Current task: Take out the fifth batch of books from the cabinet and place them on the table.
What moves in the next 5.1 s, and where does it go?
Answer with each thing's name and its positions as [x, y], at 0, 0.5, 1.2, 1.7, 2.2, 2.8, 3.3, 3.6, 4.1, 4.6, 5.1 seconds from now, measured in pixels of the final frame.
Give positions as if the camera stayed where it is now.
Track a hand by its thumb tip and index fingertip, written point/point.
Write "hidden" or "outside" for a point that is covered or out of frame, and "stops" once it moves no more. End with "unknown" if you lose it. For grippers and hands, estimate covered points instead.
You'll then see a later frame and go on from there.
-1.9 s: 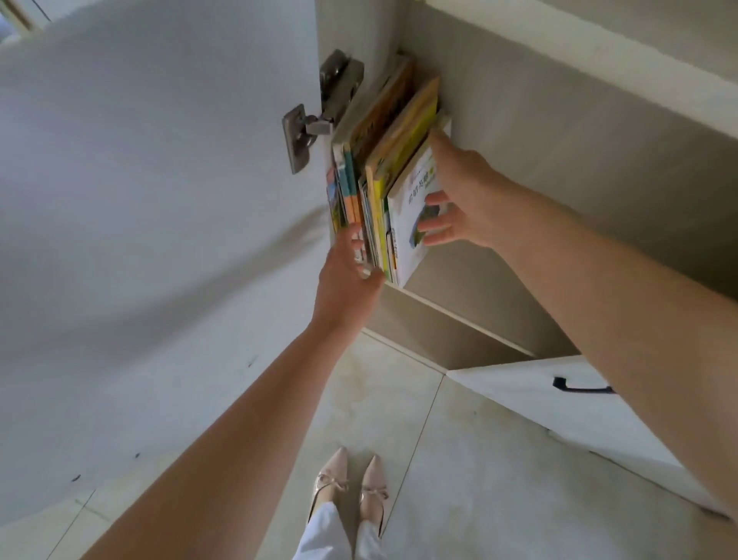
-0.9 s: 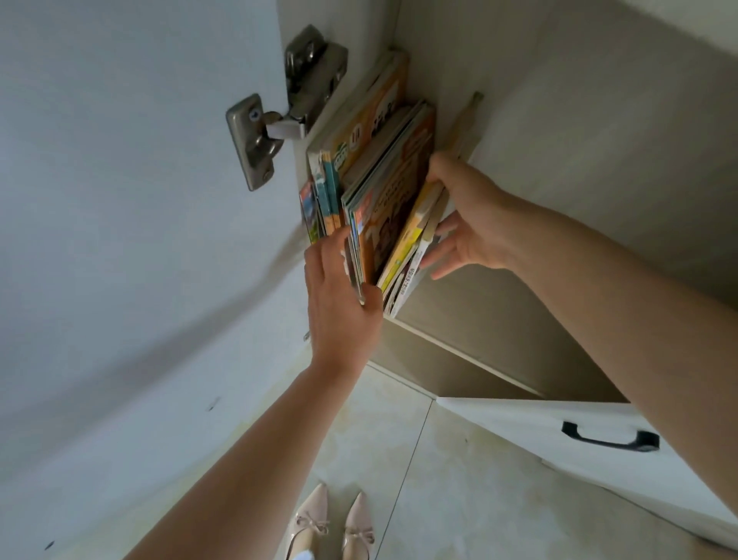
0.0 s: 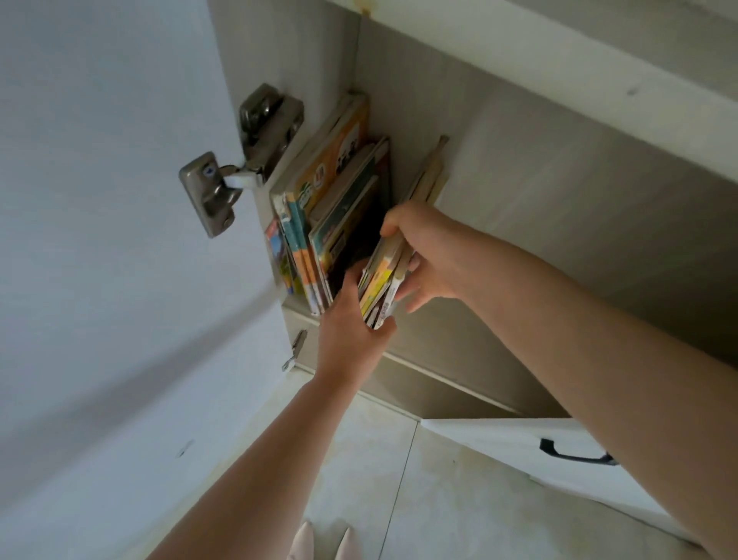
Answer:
stack of books with white illustrated top cover: [398, 248] [415, 283] [397, 344] [376, 326] [416, 544] hidden hidden hidden hidden hidden hidden
left hand: [394, 311]/[366, 258] [393, 360]/[374, 338] [355, 388]/[355, 343] [344, 380]/[327, 345] [307, 529]/[258, 468] unknown
right hand: [379, 241]/[395, 235] [396, 270]/[406, 289] [430, 351]/[428, 279] [435, 352]/[428, 322] outside/[510, 495] unknown

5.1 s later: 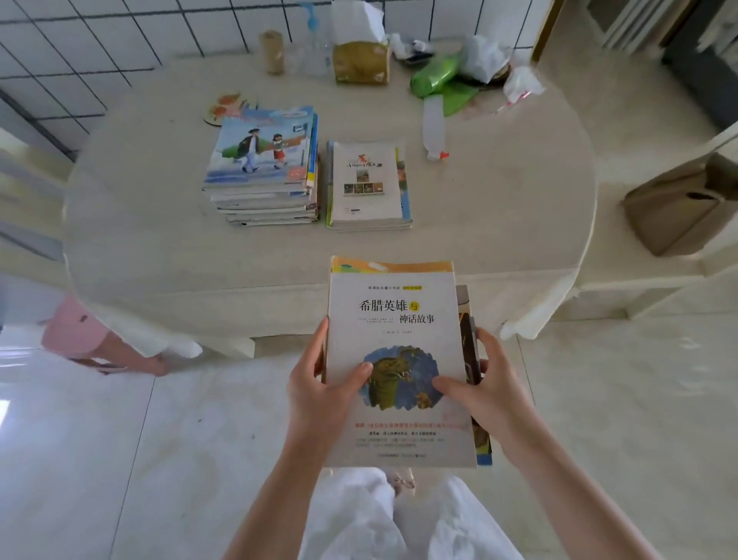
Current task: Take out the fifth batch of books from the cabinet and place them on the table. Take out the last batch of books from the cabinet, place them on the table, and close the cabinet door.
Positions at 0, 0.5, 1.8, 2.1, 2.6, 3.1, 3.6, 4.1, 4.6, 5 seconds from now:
stack of books with white illustrated top cover: [401, 364] [381, 281] [371, 247] [373, 258] [378, 254] [395, 220] [375, 207] [373, 207] [367, 194] [372, 191]
left hand: [368, 366]/[328, 316] [338, 259]/[319, 217] [333, 222]/[324, 180] [336, 237]/[327, 218] [339, 239]/[329, 223] [352, 180]/[336, 181] [335, 180]/[321, 177] [341, 179]/[321, 171] [352, 192]/[330, 169] [357, 197]/[360, 180]
right hand: [433, 378]/[462, 330] [414, 269]/[425, 259] [402, 227]/[409, 196] [404, 229]/[416, 203] [405, 223]/[411, 195] [423, 188]/[418, 183] [401, 173]/[398, 174] [397, 175]/[399, 171] [403, 190]/[407, 173] [405, 207]/[411, 192]

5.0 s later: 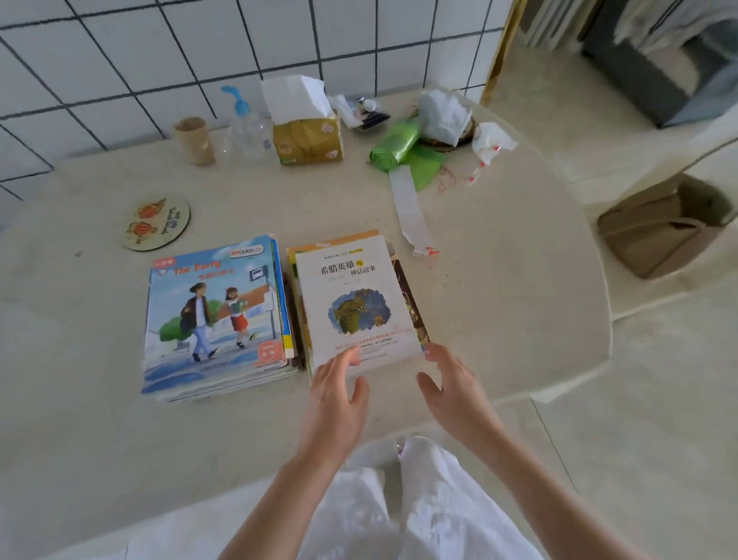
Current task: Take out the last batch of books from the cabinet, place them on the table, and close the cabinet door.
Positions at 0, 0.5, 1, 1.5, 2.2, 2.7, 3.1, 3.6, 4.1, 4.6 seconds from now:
left hand: [361, 375]/[358, 346] [432, 459]/[446, 447] outside outside unknown
right hand: [423, 373]/[423, 345] [492, 519]/[509, 490] outside outside unknown

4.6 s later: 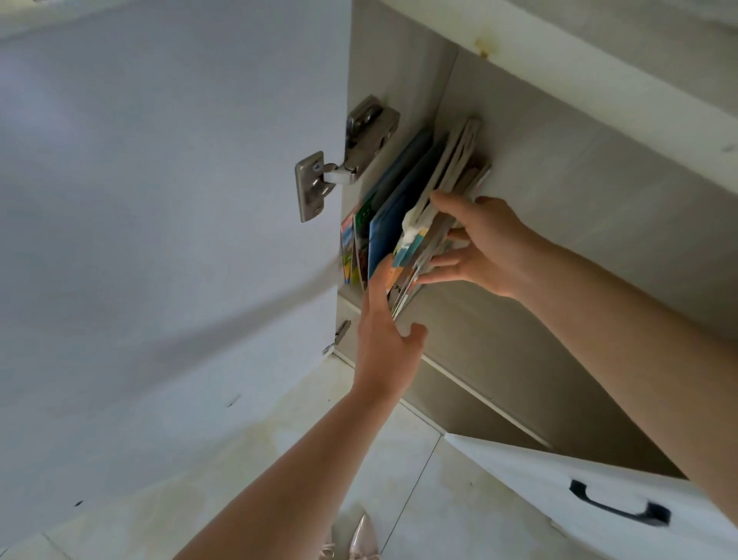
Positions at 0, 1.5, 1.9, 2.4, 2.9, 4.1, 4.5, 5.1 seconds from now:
stack of books with yellow and black top cover: [415, 219] [443, 224] [453, 243] [424, 301] [428, 308] [390, 314] [407, 411] outside
left hand: [417, 329]/[391, 255] [428, 321]/[400, 263] [435, 303]/[411, 266] [383, 361]/[370, 321] [381, 362]/[374, 318] [372, 379]/[358, 334] [374, 487]/[351, 410] outside
right hand: [423, 202]/[441, 208] [427, 237]/[451, 215] [444, 263]/[445, 250] [444, 340]/[457, 302] [459, 330]/[473, 279] [446, 352]/[454, 311] [503, 443]/[504, 376] unknown

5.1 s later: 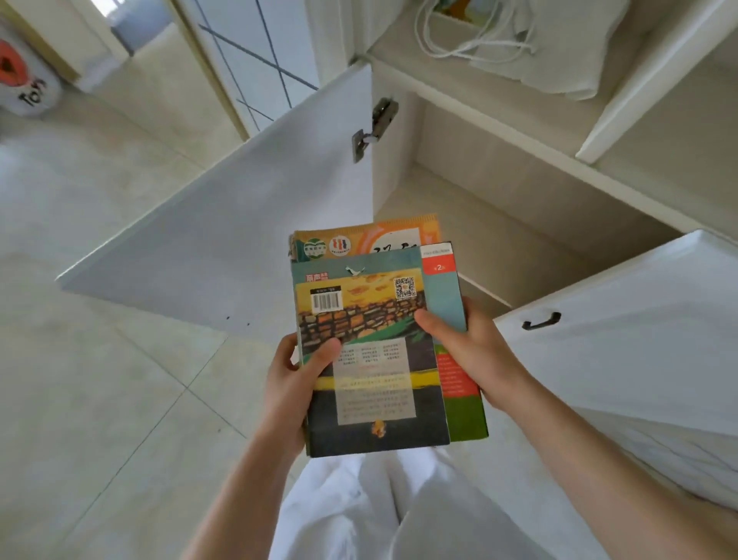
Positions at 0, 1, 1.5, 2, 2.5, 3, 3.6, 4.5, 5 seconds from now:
stack of books with yellow and black top cover: [383, 341] outside outside outside outside outside outside outside outside
left hand: [338, 342]/[321, 338] outside outside outside unknown
right hand: [417, 316]/[423, 302] outside outside outside unknown

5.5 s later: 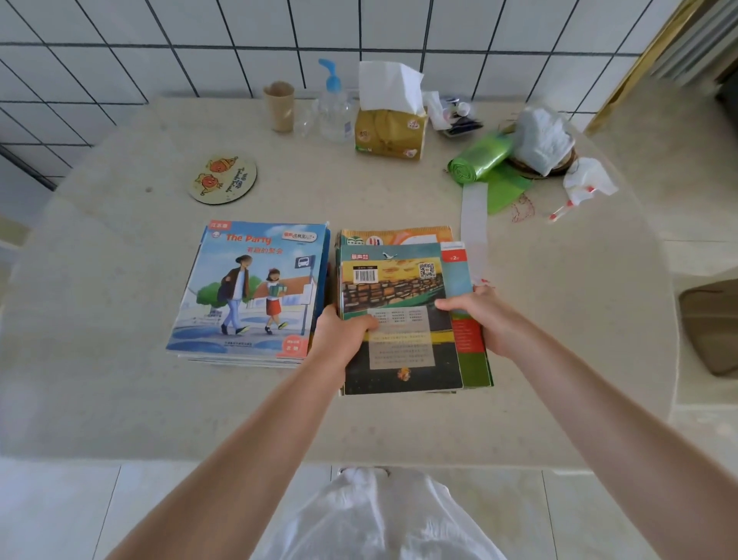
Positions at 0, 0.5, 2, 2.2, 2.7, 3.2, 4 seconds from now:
stack of books with yellow and black top cover: [409, 313] [402, 311] [383, 302] [383, 302] [383, 302] hidden hidden
left hand: [373, 321]/[357, 310] [375, 317]/[358, 293] [415, 349]/[411, 292] [480, 428]/[512, 393] outside outside unknown
right hand: [429, 305]/[436, 293] [425, 301]/[433, 295] [486, 373]/[514, 343] [537, 487]/[569, 455] outside unknown

